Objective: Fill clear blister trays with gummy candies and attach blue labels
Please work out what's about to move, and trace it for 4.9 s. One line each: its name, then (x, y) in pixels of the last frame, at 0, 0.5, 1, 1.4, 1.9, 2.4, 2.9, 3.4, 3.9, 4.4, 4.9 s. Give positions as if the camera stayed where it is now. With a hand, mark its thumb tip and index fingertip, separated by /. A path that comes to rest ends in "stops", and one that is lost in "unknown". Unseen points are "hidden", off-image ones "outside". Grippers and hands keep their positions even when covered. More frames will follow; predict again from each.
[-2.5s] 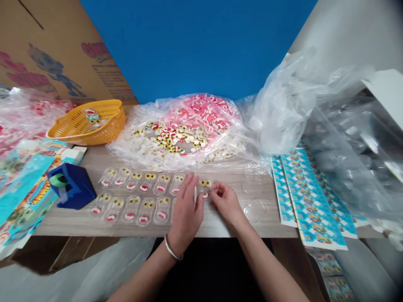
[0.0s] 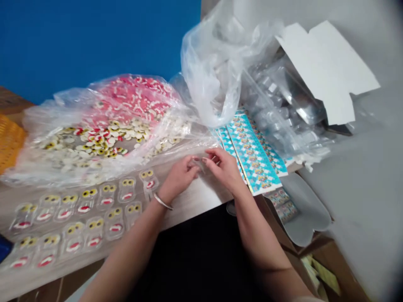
clear blister tray: (198, 164) (188, 175) (156, 176) (116, 167) (118, 164) (117, 166) (117, 166) (122, 165) (106, 174) (104, 172) (104, 171)
yellow eyes gummy: hidden hidden hidden hidden hidden (110, 158) (110, 158) (116, 158) (97, 167) (95, 165) (94, 165)
left hand: (200, 169)/(201, 163) (200, 175)/(197, 168) (161, 170)/(160, 168) (101, 159)/(108, 155) (110, 155)/(115, 156) (113, 153)/(120, 156) (110, 155)/(117, 155) (117, 156)/(122, 153) (100, 164)/(102, 163) (97, 162)/(101, 162) (95, 163)/(101, 163)
right hand: (211, 163)/(210, 164) (236, 201)/(239, 194) (207, 209)/(206, 211) (140, 142)/(138, 146) (132, 144)/(132, 147) (125, 144)/(124, 149) (133, 143)/(137, 146) (126, 155)/(127, 159) (120, 141)/(122, 143) (120, 146)/(121, 149) (107, 143)/(109, 144)

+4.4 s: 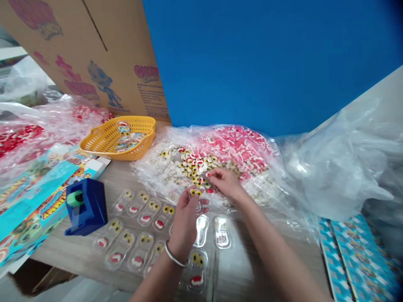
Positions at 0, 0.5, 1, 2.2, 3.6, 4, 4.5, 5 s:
clear blister tray: (196, 200) (197, 200) (195, 200) (232, 237) outside (268, 292) (246, 249) (243, 248)
yellow eyes gummy: (196, 192) (195, 192) (194, 192) (235, 228) outside (269, 284) (245, 240) (243, 237)
red and white teeth gummy: hidden hidden (206, 174) (232, 245) hidden hidden (248, 259) (245, 257)
clear plastic blister lid: (310, 291) (310, 291) (310, 291) (310, 291) (286, 299) (260, 283) (242, 246) (239, 245)
left hand: (202, 194)/(198, 190) (200, 193)/(198, 190) (198, 193)/(196, 190) (236, 228)/(236, 219) outside outside/(275, 289) (243, 272)/(239, 249) (239, 263)/(244, 241)
right hand: (211, 178)/(208, 179) (202, 169)/(200, 169) (212, 174)/(209, 175) (240, 266)/(229, 257) (303, 294)/outside (279, 284)/(274, 280) (251, 236)/(250, 236) (246, 239)/(243, 225)

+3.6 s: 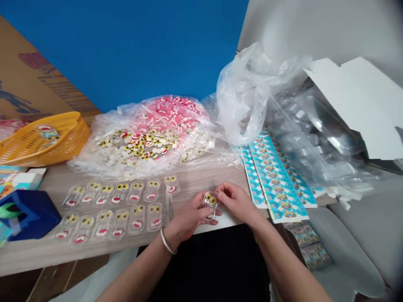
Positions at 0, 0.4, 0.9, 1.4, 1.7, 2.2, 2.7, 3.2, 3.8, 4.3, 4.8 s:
clear blister tray: (210, 204) (198, 204) (189, 189) (185, 189) (186, 185) (184, 179) (185, 179) (184, 178) (184, 178) (184, 180) (184, 182)
yellow eyes gummy: (210, 199) (198, 198) (188, 184) (185, 181) (186, 178) (184, 175) stops
red and white teeth gummy: hidden hidden (189, 194) (186, 193) hidden hidden hidden hidden hidden hidden (185, 187)
clear plastic blister lid: (212, 203) (196, 204) (188, 189) (184, 188) (185, 184) (183, 179) (184, 179) (183, 178) (183, 178) (184, 180) (184, 182)
left hand: (217, 207)/(217, 198) (206, 208)/(202, 200) (186, 203)/(183, 190) (184, 199)/(182, 183) (183, 199)/(181, 182) (172, 196)/(171, 184) (171, 191)/(172, 183) (174, 190)/(175, 185) (170, 194)/(174, 185) (166, 193)/(171, 185) (173, 192)/(175, 184)
right hand: (215, 193)/(218, 198) (203, 195)/(203, 196) (193, 179)/(192, 180) (188, 183)/(185, 174) (190, 192)/(187, 181) (183, 187)/(183, 176) (185, 186)/(185, 176) (184, 186)/(185, 176) (180, 188)/(179, 181) (172, 190)/(168, 184) (197, 196)/(194, 188)

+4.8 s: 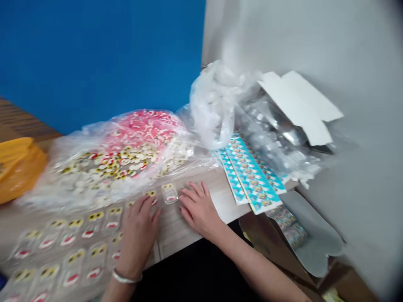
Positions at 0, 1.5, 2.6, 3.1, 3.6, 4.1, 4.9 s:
clear blister tray: hidden (215, 173) (115, 198) (121, 188) (123, 193) (122, 193) (112, 196)
yellow eyes gummy: hidden hidden hidden (121, 180) (118, 188) (118, 188) (110, 190)
left hand: (159, 208)/(160, 199) (207, 174)/(206, 167) (107, 189)/(112, 189) (118, 185)/(123, 179) (122, 190)/(126, 182) (120, 188)/(125, 181) (109, 190)/(112, 184)
right hand: (184, 206)/(180, 199) (236, 173)/(236, 169) (138, 168)/(137, 171) (124, 174)/(117, 180) (122, 184)/(120, 189) (120, 182)/(118, 185) (131, 166)/(131, 169)

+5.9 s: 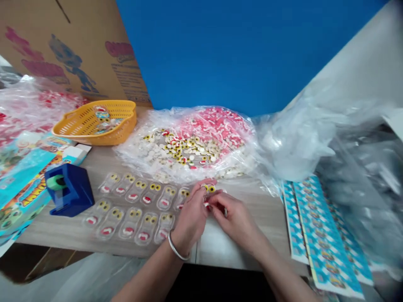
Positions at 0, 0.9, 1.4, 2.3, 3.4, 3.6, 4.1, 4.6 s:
clear blister tray: (201, 196) (251, 230) (262, 237) (250, 220) (278, 229) (268, 225) (261, 226) (265, 226)
yellow eyes gummy: (201, 188) (253, 220) (264, 226) (252, 211) (280, 219) (264, 212) (258, 214) (255, 219)
red and white teeth gummy: (207, 204) (256, 243) (262, 245) (249, 228) (278, 239) (268, 234) (263, 236) (258, 240)
clear plastic blister lid: hidden hidden hidden hidden (308, 214) (290, 220) (280, 221) (266, 226)
right hand: (212, 208)/(209, 212) (263, 227)/(257, 221) (319, 234)/(319, 227) (286, 153)/(284, 147) (325, 218)/(328, 216) (318, 232)/(317, 231) (305, 228)/(297, 220) (275, 234)/(274, 230)

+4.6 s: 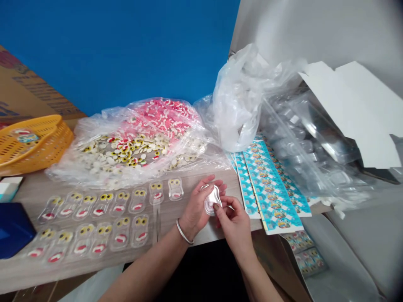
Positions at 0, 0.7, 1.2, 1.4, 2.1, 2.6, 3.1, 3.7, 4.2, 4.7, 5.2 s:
clear blister tray: (212, 200) (203, 214) (159, 221) (159, 216) (158, 220) stops
clear blister tray: hidden hidden hidden hidden hidden hidden (170, 181) (125, 179) (126, 174) (130, 178) (126, 178)
yellow eyes gummy: (205, 197) (201, 204) (158, 215) stops
red and white teeth gummy: (208, 215) (203, 222) (187, 224) (181, 225) (161, 228) stops
clear plastic blister lid: (213, 200) (203, 214) (159, 221) (159, 216) (158, 220) stops
yellow eyes gummy: hidden hidden hidden hidden hidden hidden hidden hidden (125, 160) (127, 172) (124, 173)
left hand: (215, 184)/(214, 178) (207, 204)/(204, 201) (159, 243)/(163, 231) (157, 240)/(161, 228) (202, 227)/(211, 222) (222, 211)/(227, 204) (169, 178)/(171, 173) (120, 171)/(125, 170) (121, 170)/(128, 166) (129, 173)/(134, 167) (125, 173)/(129, 168)
right hand: (214, 205)/(218, 201) (204, 216)/(209, 206) (166, 224)/(163, 220) (165, 223)/(163, 223) (256, 184)/(256, 181) (251, 179)/(253, 180) (177, 184)/(175, 183) (142, 154)/(141, 157) (129, 158)/(125, 163) (129, 169)/(131, 171) (144, 156)/(142, 159)

